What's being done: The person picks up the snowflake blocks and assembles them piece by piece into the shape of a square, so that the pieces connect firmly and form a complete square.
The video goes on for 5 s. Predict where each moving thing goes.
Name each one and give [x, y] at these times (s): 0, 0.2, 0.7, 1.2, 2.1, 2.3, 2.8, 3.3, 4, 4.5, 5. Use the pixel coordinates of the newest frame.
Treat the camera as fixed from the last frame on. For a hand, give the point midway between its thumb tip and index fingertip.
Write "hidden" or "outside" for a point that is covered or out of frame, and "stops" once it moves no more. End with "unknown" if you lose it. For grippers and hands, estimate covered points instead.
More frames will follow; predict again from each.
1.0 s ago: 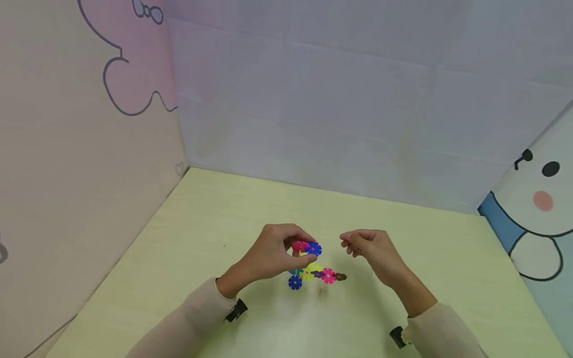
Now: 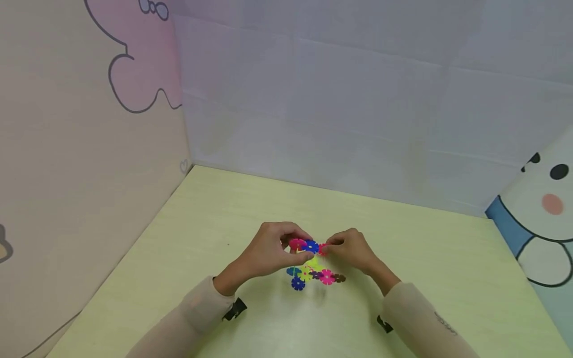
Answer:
multicolored snowflake block assembly: [310, 266] [310, 267] [317, 268] [316, 271] [320, 275] [316, 274] [302, 275] [303, 276] [306, 275] [311, 269] [313, 267]
pink snowflake block: [322, 249] [330, 247] [335, 252] [333, 253] [331, 258] [328, 256] [313, 257] [315, 260] [316, 258] [322, 256] [323, 258]
yellow snowflake block: hidden hidden hidden hidden hidden hidden [319, 272] [321, 272] [339, 257] [338, 260] [336, 262]
left hand: [311, 251] [310, 251] [316, 253] [317, 255] [321, 260] [316, 259] [299, 259] [301, 261] [303, 259] [309, 257] [311, 262]
right hand: [322, 250] [329, 248] [336, 254] [334, 256] [331, 260] [326, 260] [323, 265] [321, 275] [341, 262] [340, 264] [337, 266]

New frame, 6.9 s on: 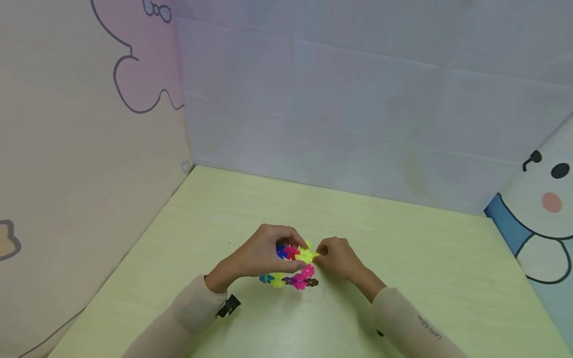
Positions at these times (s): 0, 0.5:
yellow snowflake block: [312, 250] [331, 249]
right hand: [314, 259] [331, 251]

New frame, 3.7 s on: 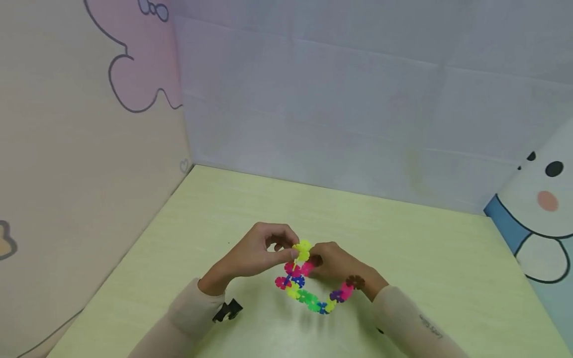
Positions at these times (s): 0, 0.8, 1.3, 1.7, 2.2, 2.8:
multicolored snowflake block assembly: [312, 287] [320, 264] [320, 265] [321, 264] [320, 262] [316, 240]
pink snowflake block: [293, 270] [310, 255] [314, 258] [316, 258] [314, 254] [295, 234]
yellow snowflake block: [302, 257] [311, 248] hidden hidden hidden [296, 227]
yellow snowflake block: [304, 246] [312, 240] [316, 246] [317, 249] [315, 244] [295, 220]
pink snowflake block: [306, 268] [335, 243] [330, 247] [330, 252] [327, 246] [306, 221]
left hand: [297, 252] [307, 244] [311, 249] [314, 253] [313, 248] [291, 226]
right hand: [306, 269] [341, 247] [334, 252] [333, 255] [330, 248] [306, 281]

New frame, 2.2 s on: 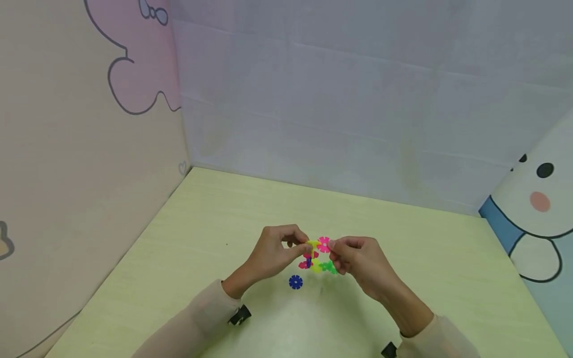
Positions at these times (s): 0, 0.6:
multicolored snowflake block assembly: [317, 262] [313, 240]
pink snowflake block: [311, 255] [292, 234]
yellow snowflake block: [312, 244] [292, 221]
pink snowflake block: [324, 245] [303, 220]
left hand: [310, 248] [288, 227]
right hand: [327, 248] [303, 282]

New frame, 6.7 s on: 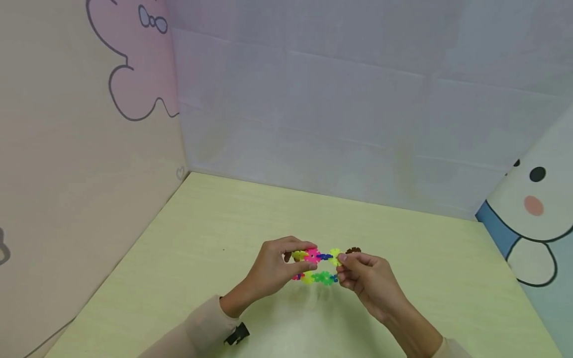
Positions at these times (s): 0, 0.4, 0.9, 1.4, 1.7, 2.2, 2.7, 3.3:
multicolored snowflake block assembly: [320, 268] [319, 268] [316, 268] [316, 273] [316, 273] [318, 275] [319, 276] [311, 282]
pink snowflake block: [312, 256] [309, 254] [306, 253] [305, 255] [305, 255] [307, 257] [308, 259] [298, 262]
blue snowflake block: [325, 257] [322, 255] [318, 254] [317, 257] [317, 257] [319, 258] [319, 259] [309, 263]
yellow snowflake block: [337, 257] [334, 256] [332, 255] [330, 260] [331, 260] [332, 261] [332, 259] [323, 264]
left hand: [316, 258] [312, 257] [308, 255] [308, 257] [308, 257] [311, 259] [312, 261] [324, 270]
right hand: [335, 260] [344, 258] [350, 258] [349, 264] [350, 265] [349, 265] [349, 263] [338, 268]

